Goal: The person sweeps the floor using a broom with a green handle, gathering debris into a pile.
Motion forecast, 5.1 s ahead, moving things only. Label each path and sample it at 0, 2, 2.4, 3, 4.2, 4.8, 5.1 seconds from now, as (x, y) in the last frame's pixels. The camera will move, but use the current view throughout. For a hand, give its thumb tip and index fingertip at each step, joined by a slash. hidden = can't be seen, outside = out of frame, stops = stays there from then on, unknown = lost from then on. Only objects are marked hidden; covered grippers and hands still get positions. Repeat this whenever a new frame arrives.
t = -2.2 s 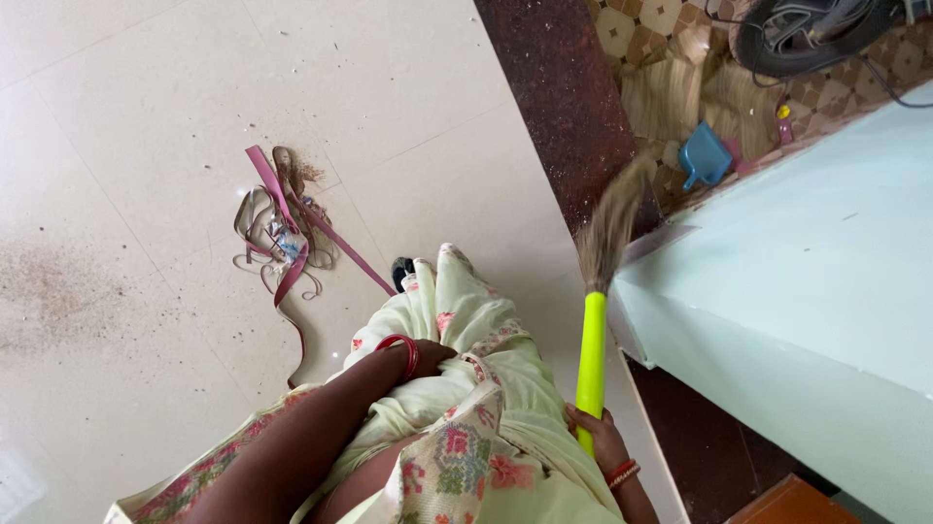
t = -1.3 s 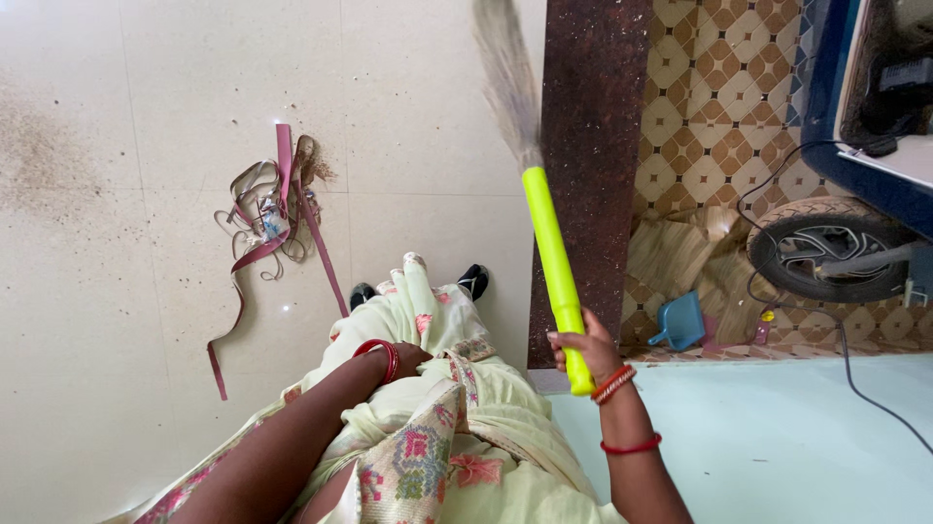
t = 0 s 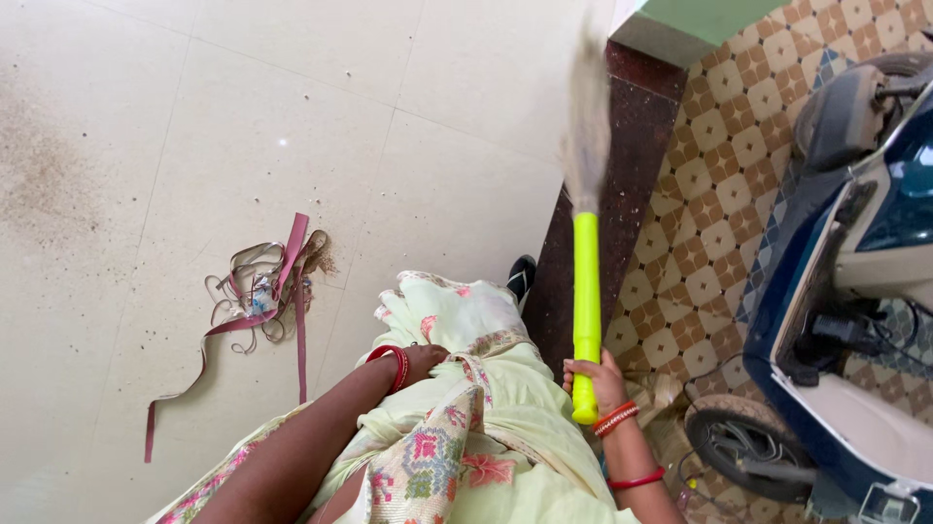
grass broom with green handle: (585, 223) (547, 278) (570, 125) (460, 349) (261, 310) (357, 289) (360, 210)
tangle of pink and beige straps: (259, 291) (259, 291) (259, 291) (259, 291) (259, 291) (259, 291) (211, 272)
straight pink strip: (302, 342) (302, 342) (302, 342) (302, 342) (302, 342) (290, 319) (280, 179)
left hand: (438, 380)/(452, 362) outside unknown
right hand: (567, 364)/(577, 352) (648, 245)/(636, 226) (662, 138)/(678, 126) (550, 285)/(539, 267) (383, 284)/(390, 261) (434, 238)/(434, 216) (443, 199)/(465, 188)

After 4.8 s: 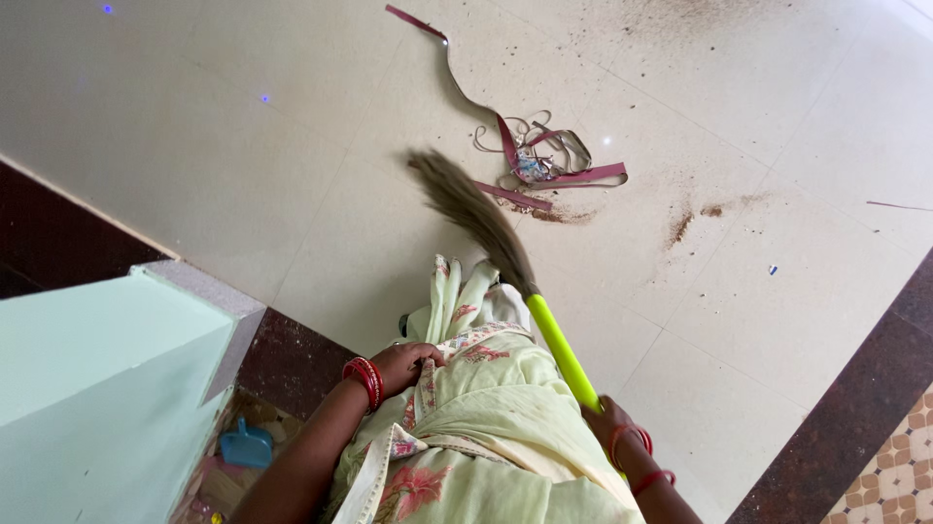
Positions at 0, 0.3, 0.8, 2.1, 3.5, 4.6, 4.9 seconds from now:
grass broom with green handle: (535, 303) (615, 336) (655, 280) (613, 184) (498, 129) (234, 50) (347, 24)
tangle of pink and beige straps: (536, 163) (570, 154) (599, 166) (633, 57) (811, 136) stops
straight pink strip: (496, 191) (637, 231) (786, 261) stops
left hand: (433, 363)/(436, 362) (405, 371)/(428, 367) (353, 381)/(365, 371) (315, 255)/(316, 257) (362, 253)/(360, 256) (294, 139)/(299, 145) (280, 117)/(283, 125)
right hand: (579, 406)/(594, 401) (615, 427)/(619, 444) (607, 367)/(618, 370) (597, 247)/(598, 270) (526, 224)/(534, 235) (314, 96)/(337, 95) (398, 88)/(424, 91)

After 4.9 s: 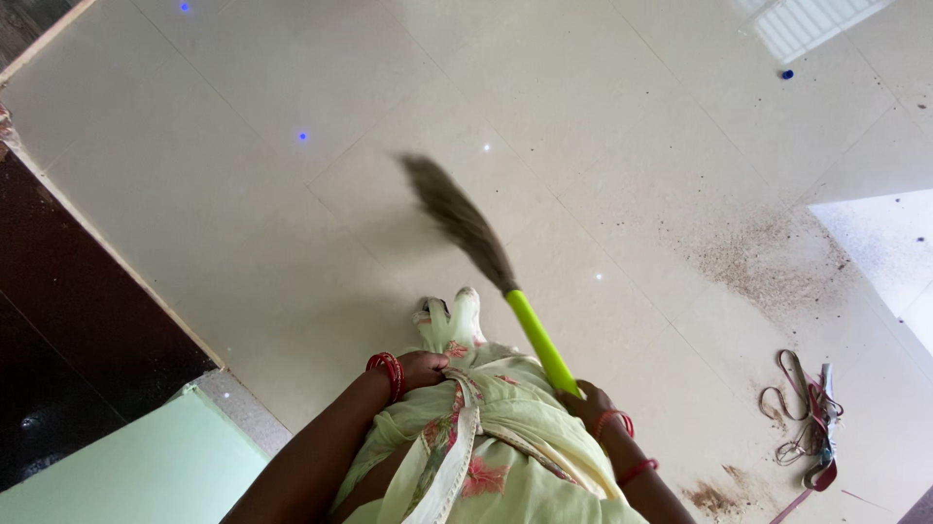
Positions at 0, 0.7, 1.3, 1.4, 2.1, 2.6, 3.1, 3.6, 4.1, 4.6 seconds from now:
grass broom with green handle: (515, 297) (640, 205) (510, 196) (553, 204) (769, 186) (470, 100) (632, 124) outside (560, 6) (762, 14)
left hand: (445, 381)/(441, 381) (463, 320)/(457, 321) (488, 287)/(494, 282) (495, 280)/(502, 273) (519, 219)/(527, 219) (468, 159)/(472, 164) (449, 107)/(456, 113) (476, 47)/(476, 55) (516, 1)/(516, 8) outside
right hand: (555, 389)/(565, 380) (632, 334)/(653, 321) (581, 255)/(588, 254) (621, 277)/(628, 286) (730, 279)/(732, 301) (539, 169)/(553, 169) (632, 193)/(630, 221) (650, 105)/(657, 126) (631, 64)/(632, 73) (741, 63)/(736, 88)

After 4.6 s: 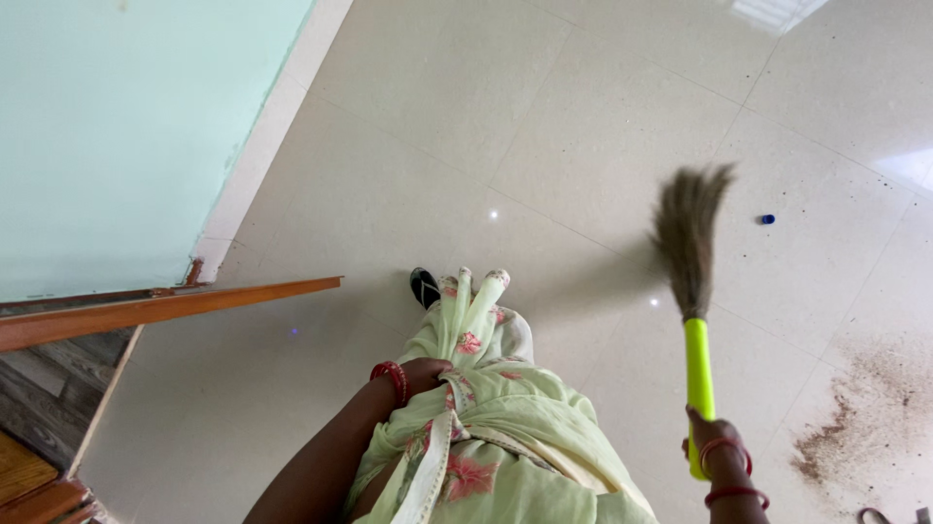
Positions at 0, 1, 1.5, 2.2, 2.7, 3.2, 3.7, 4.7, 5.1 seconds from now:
grass broom with green handle: (695, 325) (432, 254) (595, 181) (369, 146) (558, 113) outside outside outside outside
left hand: (450, 385)/(454, 380) (373, 307)/(376, 305) (353, 295)/(358, 293) (341, 210)/(346, 209) (376, 128)/(378, 133) (409, 78)/(415, 79) outside outside outside
right hand: (686, 405)/(690, 431) (493, 325)/(511, 325) (574, 251)/(583, 275) (431, 184)/(440, 179) (570, 195)/(587, 214) (578, 69)/(596, 88) outside outside outside

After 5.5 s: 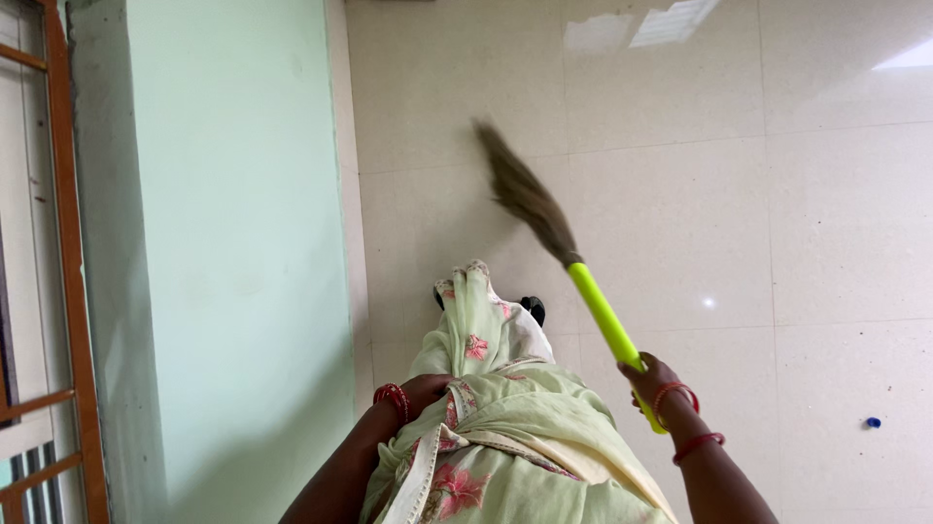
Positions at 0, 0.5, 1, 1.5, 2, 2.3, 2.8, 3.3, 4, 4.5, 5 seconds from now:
grass broom with green handle: (577, 271) (611, 160) (413, 188) (574, 151) (502, 23) (442, 58) (615, 43) outside outside outside outside
left hand: (451, 396)/(464, 388) (437, 295)/(442, 293) (390, 246)/(405, 239) (378, 219)/(382, 218) (391, 141)/(398, 152) (408, 98)/(419, 107) (437, 64)/(450, 72) outside outside outside outside
right hand: (620, 365)/(630, 363) (600, 275)/(619, 276) (463, 251)/(473, 236) (564, 227)/(573, 247) (521, 133)/(545, 124) (506, 120)/(512, 114) (617, 126)/(630, 148) (605, 17)/(622, 41) outside outside outside/(805, 0)

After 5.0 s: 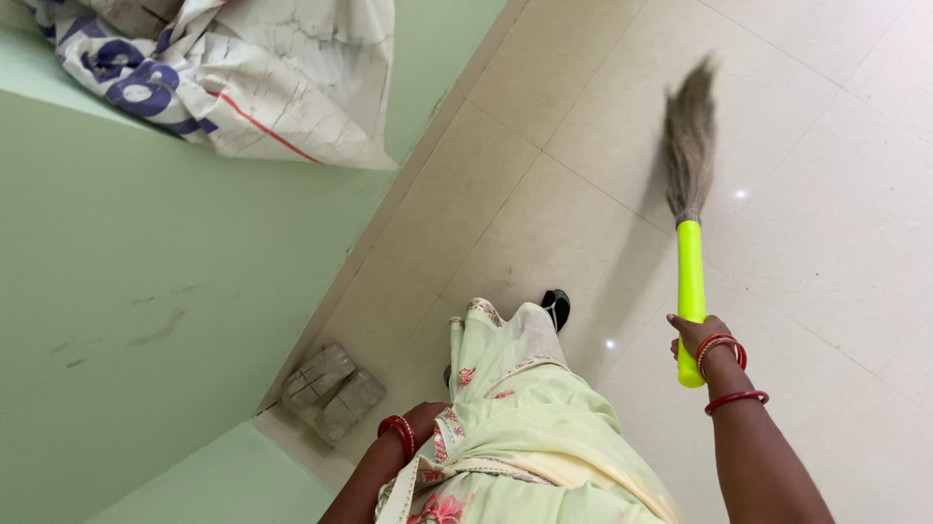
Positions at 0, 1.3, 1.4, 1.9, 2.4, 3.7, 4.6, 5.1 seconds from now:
grass broom with green handle: (688, 229) (797, 208) (770, 155) (520, 110) (642, 102) (655, 297) outside (909, 201)
left hand: (454, 411)/(463, 414) (484, 239)/(491, 242) (477, 223)/(491, 218) (467, 167)/(479, 166) (541, 107)/(545, 113) (707, 9)/(702, 30) outside outside
right hand: (670, 316)/(682, 334) (720, 282)/(724, 308) (690, 242)/(701, 269) (536, 182)/(554, 187) (656, 202)/(675, 208) (609, 234)/(596, 248) (858, 35)/(848, 53) (752, 151)/(747, 186)

